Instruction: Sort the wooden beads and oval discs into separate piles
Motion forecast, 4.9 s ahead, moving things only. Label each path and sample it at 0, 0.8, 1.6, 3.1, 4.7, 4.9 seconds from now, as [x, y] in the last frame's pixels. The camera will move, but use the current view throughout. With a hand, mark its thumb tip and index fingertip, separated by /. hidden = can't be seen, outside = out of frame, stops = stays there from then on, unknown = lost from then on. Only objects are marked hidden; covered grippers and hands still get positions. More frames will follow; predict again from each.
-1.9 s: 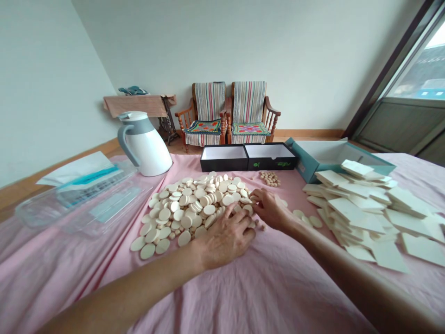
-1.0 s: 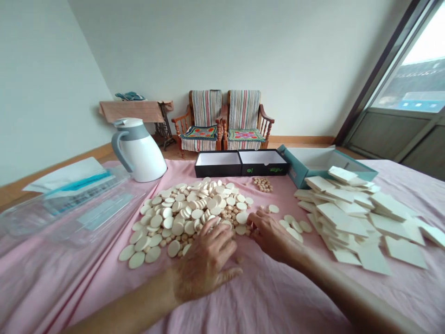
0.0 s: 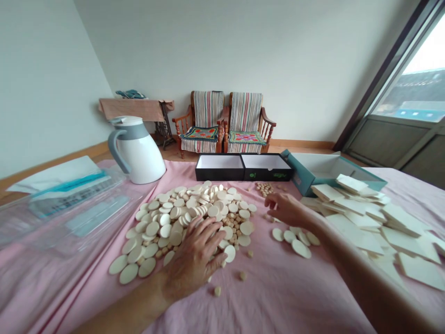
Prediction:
oval wooden disc: [252, 208] [252, 208] [278, 217] hidden hidden hidden
oval wooden disc: [245, 214] [245, 214] [245, 214] [247, 213] [281, 218] [281, 218]
left hand: [226, 253]/[230, 236] [226, 251]/[230, 235] [226, 251]/[231, 235] [226, 251]/[231, 235] [216, 234]/[221, 217] [217, 234]/[222, 217]
right hand: [271, 210]/[267, 208] [263, 205]/[253, 201] [291, 221]/[278, 217] [254, 217]/[245, 211] [282, 205]/[281, 212] [276, 206]/[275, 212]

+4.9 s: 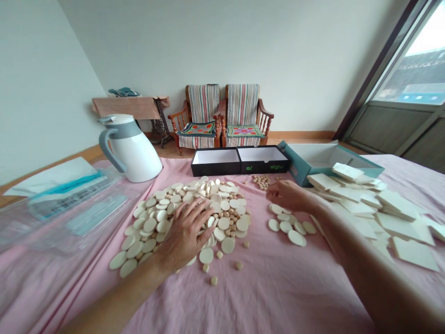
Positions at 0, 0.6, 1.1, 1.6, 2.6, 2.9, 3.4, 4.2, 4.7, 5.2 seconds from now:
oval wooden disc: hidden hidden hidden hidden hidden hidden [237, 207] [237, 207] [281, 209] hidden
right hand: [271, 197]/[270, 203] [259, 204]/[253, 204] [244, 194]/[241, 188] [246, 190]/[243, 189] [247, 191]/[241, 194] [267, 197]/[265, 202] [240, 196]/[233, 196] [239, 193]/[235, 188] [285, 214]/[274, 208] [250, 210]/[241, 204]

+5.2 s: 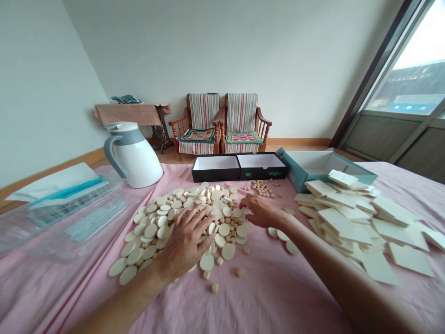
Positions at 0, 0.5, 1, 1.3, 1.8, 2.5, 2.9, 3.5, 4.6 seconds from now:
right hand: [250, 215]/[241, 210] [244, 190]/[239, 184] [235, 194]/[233, 189] [255, 185]/[255, 183] [283, 211]/[274, 208] [265, 188]/[262, 185] [285, 208]/[278, 204] [243, 218]/[233, 210] [247, 223]/[237, 218]

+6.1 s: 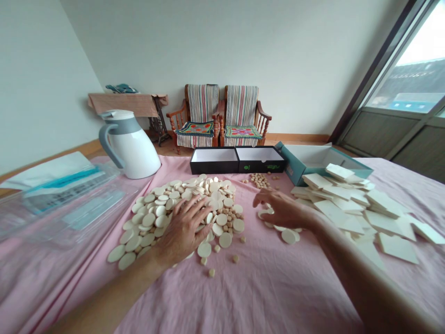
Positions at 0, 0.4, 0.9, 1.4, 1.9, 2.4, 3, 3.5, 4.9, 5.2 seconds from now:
oval wooden disc: hidden hidden hidden [237, 209] [249, 210] [261, 211] [263, 213] hidden hidden hidden
right hand: [267, 217]/[256, 210] [250, 228]/[240, 220] [248, 217]/[242, 214] [263, 184]/[256, 182] [243, 212]/[235, 207] [267, 214]/[255, 210] [259, 187]/[254, 184] [246, 214]/[239, 217] [252, 219]/[247, 213] [240, 232]/[237, 222]

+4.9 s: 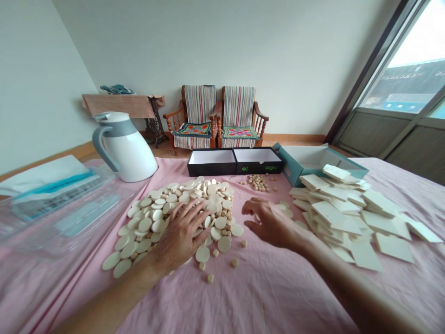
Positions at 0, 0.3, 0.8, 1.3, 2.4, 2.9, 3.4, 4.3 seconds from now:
oval wooden disc: [237, 230] [238, 228] [263, 233] [265, 227] stops
small wooden bead: [243, 243] [243, 243] [243, 243] [258, 183] hidden hidden hidden hidden
left hand: [209, 229]/[214, 212] [209, 229]/[214, 212] [209, 229]/[215, 211] [208, 229]/[214, 213] [208, 230]/[213, 213] [208, 229]/[214, 213] [211, 232]/[214, 213] [239, 212]/[239, 209]
right hand: [251, 222]/[246, 216] [239, 235]/[236, 225] [260, 236]/[248, 231] [266, 194]/[258, 193] [273, 217]/[261, 213] [231, 195]/[225, 192] [261, 201]/[252, 205] [287, 192]/[278, 196]

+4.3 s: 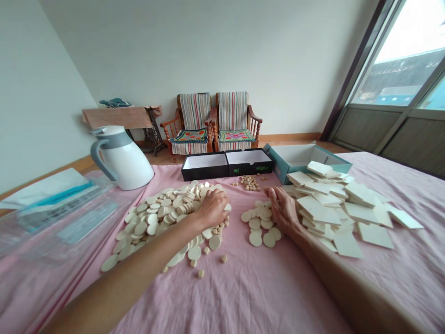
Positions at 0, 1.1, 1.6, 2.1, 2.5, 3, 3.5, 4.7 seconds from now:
left hand: [228, 211]/[229, 209] [211, 198]/[217, 197] [219, 195]/[223, 195] [229, 179]/[234, 175] [221, 195]/[225, 197] [221, 195]/[226, 197] [226, 187]/[229, 188] [231, 196]/[234, 193]
right hand: [270, 190]/[264, 194] [262, 213]/[267, 199] [262, 219]/[263, 202] [261, 218]/[262, 202] [261, 219]/[262, 202] [258, 196]/[260, 191] [260, 197]/[261, 204] [261, 197]/[262, 205]

